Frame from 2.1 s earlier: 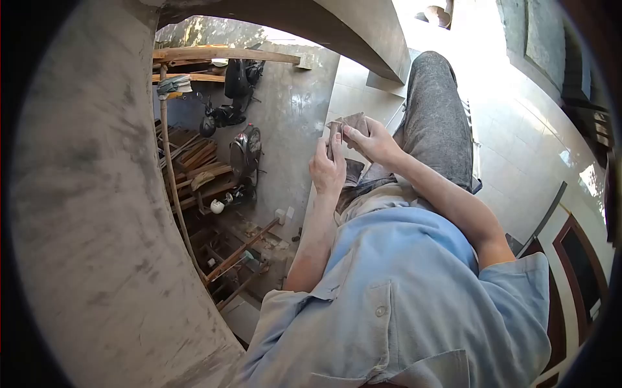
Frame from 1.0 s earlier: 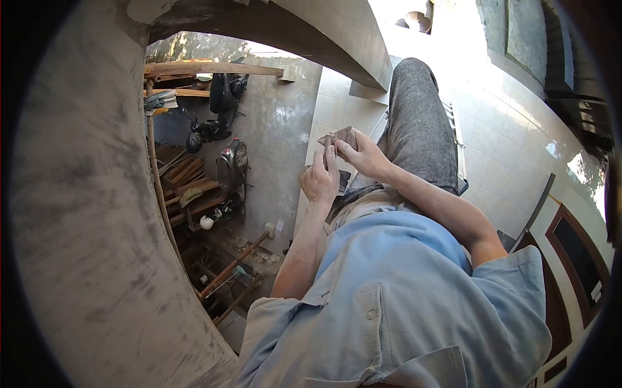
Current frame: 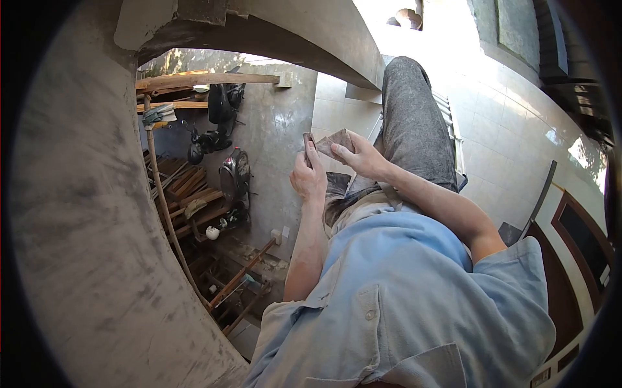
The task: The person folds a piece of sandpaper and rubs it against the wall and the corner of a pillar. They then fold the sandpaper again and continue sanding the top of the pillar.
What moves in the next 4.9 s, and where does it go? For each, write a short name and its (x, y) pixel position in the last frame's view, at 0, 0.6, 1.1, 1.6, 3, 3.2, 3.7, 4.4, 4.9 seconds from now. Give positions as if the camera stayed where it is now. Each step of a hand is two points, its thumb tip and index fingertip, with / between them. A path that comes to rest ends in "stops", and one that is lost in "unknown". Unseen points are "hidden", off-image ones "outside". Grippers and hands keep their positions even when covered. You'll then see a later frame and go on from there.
folded brown sandpaper: (334, 142) (335, 141) (336, 138) (337, 136) (345, 132) (343, 133) (343, 134) stops
curled brown sandpaper sheet: (309, 146) (311, 147) (324, 150) (325, 151) (324, 137) (322, 136) (322, 139) (320, 145) (326, 151)
left hand: (312, 144)/(315, 159) (312, 146)/(315, 164) (324, 150)/(322, 167) (324, 150)/(325, 166) (327, 136)/(329, 151) (325, 136)/(328, 149) (327, 140)/(329, 153) (325, 147)/(325, 161) (326, 150)/(326, 165)

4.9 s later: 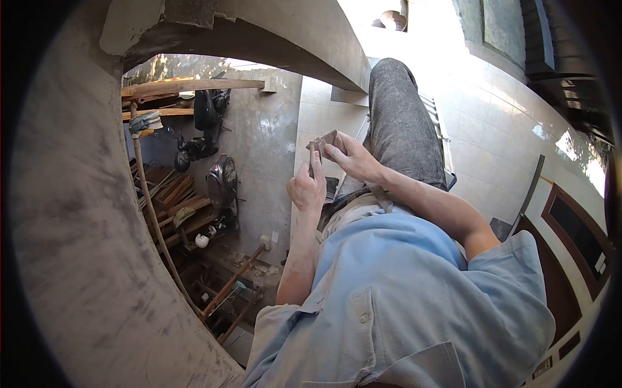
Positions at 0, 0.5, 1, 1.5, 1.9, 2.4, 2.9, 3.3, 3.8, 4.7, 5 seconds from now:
folded brown sandpaper: (327, 141) (326, 140) (332, 139) (332, 140) (320, 132) (120, 133) (136, 148) (117, 132) (111, 135) (109, 125) (94, 109)
curled brown sandpaper sheet: (314, 155) (317, 157) (313, 151) (317, 154) (268, 167) (265, 183) (268, 189) (270, 193) (271, 192) (266, 183) (262, 178)
left hand: (314, 155)/(314, 169) (317, 156)/(317, 170) (319, 151)/(321, 165) (317, 153)/(317, 168) (264, 165)/(281, 179) (267, 172)/(280, 181) (263, 174)/(271, 180) (270, 176)/(280, 185) (271, 177)/(281, 186) (264, 179)/(279, 188) (261, 179)/(278, 189)
right hand: (327, 147)/(320, 146) (329, 145)/(321, 145) (334, 143)/(327, 143) (332, 146)/(326, 144) (313, 139)/(314, 136) (139, 133)/(92, 80) (157, 138)/(118, 85) (147, 117)/(106, 65) (122, 145)/(78, 84) (139, 132)/(83, 73) (135, 118)/(84, 58)

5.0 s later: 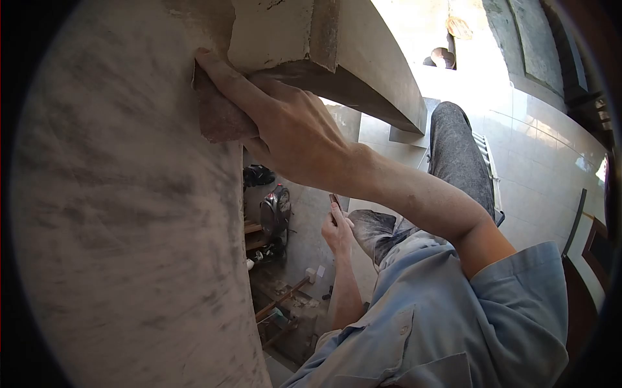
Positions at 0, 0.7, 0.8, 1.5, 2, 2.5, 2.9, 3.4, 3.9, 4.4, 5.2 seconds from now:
folded brown sandpaper: (219, 110) (200, 125) (198, 126) (201, 125) (233, 142) (191, 92) (192, 105) (160, 51) (189, 125) (180, 78) (206, 137)
curled brown sandpaper sheet: (334, 206) (287, 241) (267, 240) (215, 297) (217, 296) (219, 305) (222, 306) (223, 304) (227, 303) (232, 308) (240, 289)
left hand: (334, 207)/(347, 218) (287, 243)/(303, 247) (275, 245)/(268, 240) (220, 303)/(207, 278) (210, 312)/(212, 276) (210, 319)/(213, 283) (212, 319)/(217, 284) (215, 319)/(221, 285) (221, 319)/(229, 283) (225, 323)/(232, 286) (232, 305)/(246, 268)
right hand: (253, 129)/(217, 61) (235, 146)/(218, 68) (237, 147)/(217, 72) (213, 159)/(196, 60) (227, 171)/(228, 76) (192, 136)/(221, 42) (180, 131)/(213, 39) (145, 102)/(206, 33) (174, 137)/(208, 31) (177, 134)/(216, 37) (205, 176)/(228, 84)

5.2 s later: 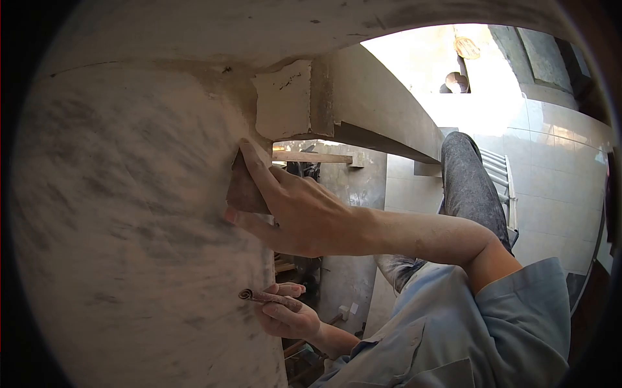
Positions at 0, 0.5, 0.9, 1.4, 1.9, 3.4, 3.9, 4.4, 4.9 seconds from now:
folded brown sandpaper: (245, 187) (355, 201) (395, 212) (405, 209) (405, 208) (407, 204) (401, 212) stops
curled brown sandpaper sheet: (267, 298) (344, 242) (374, 231) (385, 229) (382, 225) (379, 225) (382, 228) (386, 225) (389, 223)
left hand: (260, 309)/(273, 283) (341, 244)/(347, 241) (382, 231)/(376, 228) (388, 232)/(378, 221) (387, 230)/(383, 227) (379, 232)/(368, 219) (380, 232)/(368, 220) (380, 236)/(371, 222) (387, 229)/(377, 216)
right hand: (245, 213)/(258, 149) (355, 214)/(348, 188) (390, 222)/(385, 215) (393, 220)/(394, 218) (393, 220)/(393, 213) (394, 215)/(398, 210) (393, 224)/(394, 221) (399, 217)/(404, 218) (396, 216)/(398, 205)

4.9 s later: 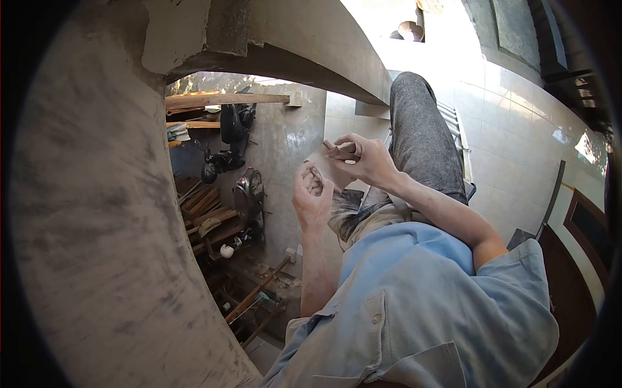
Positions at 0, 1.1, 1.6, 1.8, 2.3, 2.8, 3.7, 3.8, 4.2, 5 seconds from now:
left hand: (327, 176)/(314, 161) (327, 183)/(323, 173) (320, 186)/(316, 172) (320, 186)/(317, 172) (323, 178)/(318, 158) (328, 180)/(324, 160) (328, 178)/(322, 156) (330, 179)/(323, 155) (317, 179)/(307, 162) (341, 180)/(329, 154)
right hand: (338, 161)/(340, 148) (351, 174)/(341, 163) (353, 168)/(345, 161) (354, 168)/(346, 160) (352, 165)/(352, 152) (348, 164)/(334, 148) (345, 168)/(336, 146) (347, 170)/(338, 149) (347, 172)/(335, 146) (348, 168)/(341, 144)

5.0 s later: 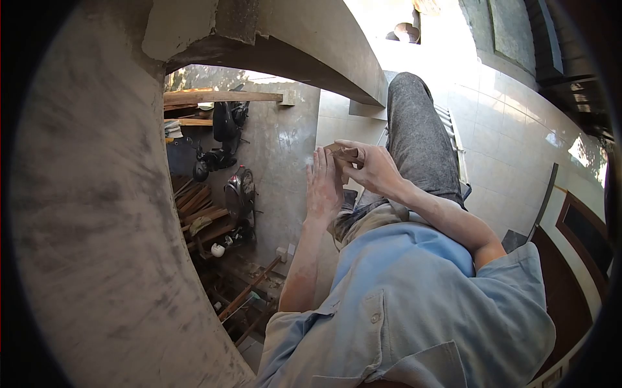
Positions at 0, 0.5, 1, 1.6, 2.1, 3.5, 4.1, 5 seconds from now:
folded brown sandpaper: (349, 154) (338, 148) (333, 148) (334, 145) (328, 151) (332, 168) (332, 170) (340, 152)
curled brown sandpaper sheet: (334, 161) (328, 165) (313, 160) (317, 162) (315, 166) (308, 167) stops
left hand: (337, 179)/(326, 152) (340, 157)/(320, 142) (290, 155)/(310, 139) (297, 157)/(308, 149) (294, 161)/(307, 154) (288, 168)/(294, 159) (284, 169)/(296, 163) (290, 167)/(298, 156)
right hand: (347, 167)/(340, 142) (334, 157)/(328, 141) (334, 163)/(325, 140) (335, 158)/(324, 136) (330, 169)/(318, 151) (326, 176)/(326, 172) (325, 171)/(326, 170) (330, 158)/(330, 157)

